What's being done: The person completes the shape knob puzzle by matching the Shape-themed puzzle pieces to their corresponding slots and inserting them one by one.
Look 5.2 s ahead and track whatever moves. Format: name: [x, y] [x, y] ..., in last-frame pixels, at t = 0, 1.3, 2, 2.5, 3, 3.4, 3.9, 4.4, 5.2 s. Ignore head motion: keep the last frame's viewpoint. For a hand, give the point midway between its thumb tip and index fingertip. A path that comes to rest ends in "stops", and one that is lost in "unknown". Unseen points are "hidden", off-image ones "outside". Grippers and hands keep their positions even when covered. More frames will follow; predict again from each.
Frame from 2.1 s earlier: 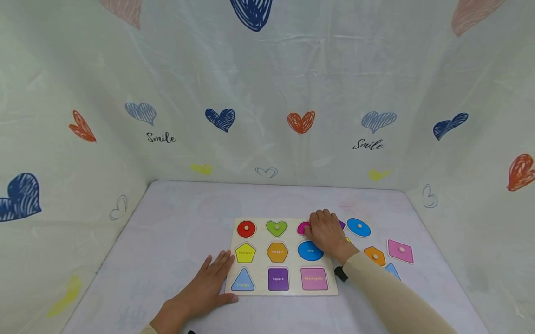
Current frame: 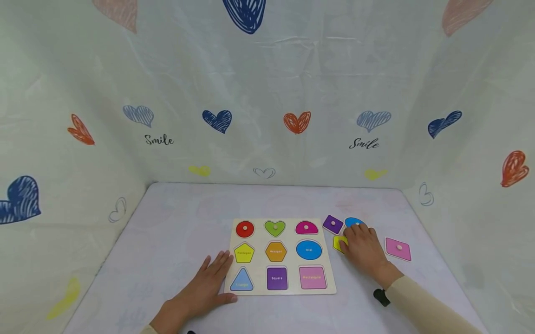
yellow pentagon puzzle piece: [342, 243] [341, 242] [311, 233] [281, 241] [257, 245] [246, 251] stops
right hand: [343, 243] [343, 245] [313, 237] [284, 242] [258, 246] [246, 249] [242, 250] stops

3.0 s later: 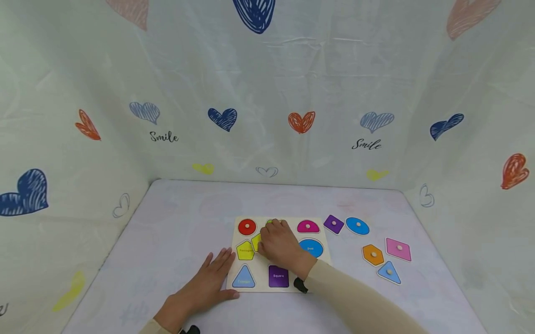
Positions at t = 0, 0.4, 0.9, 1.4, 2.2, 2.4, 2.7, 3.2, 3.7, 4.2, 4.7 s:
yellow pentagon puzzle piece: [260, 243] [249, 248] stops
right hand: [260, 244] [248, 246] [245, 247] [242, 249] [243, 248] [243, 248] [242, 248] [242, 248] [245, 246] [268, 241] [312, 238]

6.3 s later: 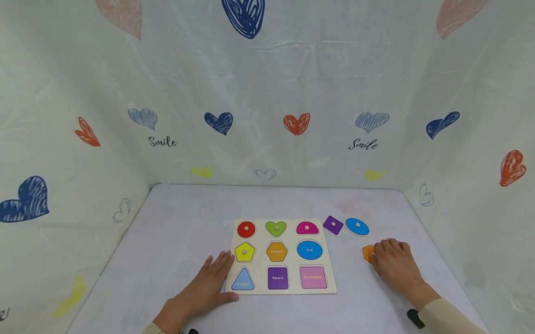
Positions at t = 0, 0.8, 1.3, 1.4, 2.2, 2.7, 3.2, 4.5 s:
orange hexagon puzzle piece: [372, 254] [362, 251] [343, 244] [338, 244] [295, 243] [280, 249] stops
right hand: [376, 257] [367, 255] [346, 248] [341, 247] [296, 246] [281, 250] [276, 251] [275, 251]

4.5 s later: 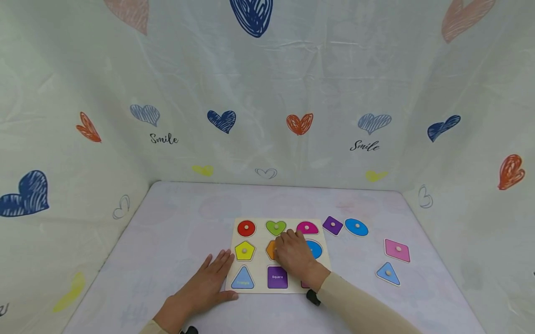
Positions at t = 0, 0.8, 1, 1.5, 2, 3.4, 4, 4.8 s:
blue oval puzzle piece: [356, 227] [356, 227] [356, 227] [356, 227] [356, 227] [356, 225] [355, 224] [322, 232]
right hand: [275, 251] [285, 244] [295, 238] [324, 223] [355, 220] [360, 228] [360, 227] [326, 234]

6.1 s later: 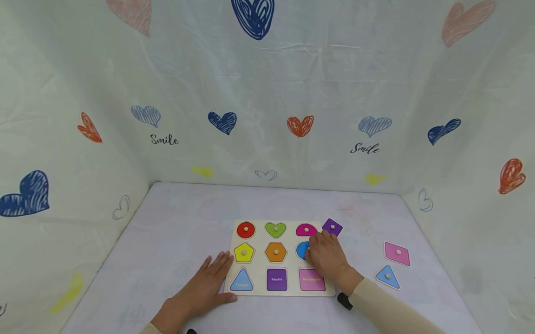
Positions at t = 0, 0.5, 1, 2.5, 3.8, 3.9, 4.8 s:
light blue triangle puzzle piece: [387, 276] [387, 276] [387, 276] hidden [388, 274] [386, 273] [335, 256]
right hand: [310, 251] [310, 252] [309, 252] [361, 263] [392, 278] [390, 276] [337, 260]

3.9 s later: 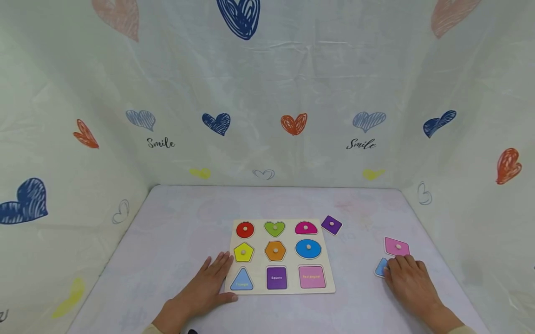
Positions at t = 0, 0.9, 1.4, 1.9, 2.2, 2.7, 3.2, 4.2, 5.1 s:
light blue triangle puzzle piece: [385, 268] [334, 253] [300, 251] [267, 261] [251, 270] [241, 279] stops
right hand: [389, 272] [336, 257] [301, 255] [266, 262] [250, 270] [238, 277] [235, 279] [236, 278] [266, 252]

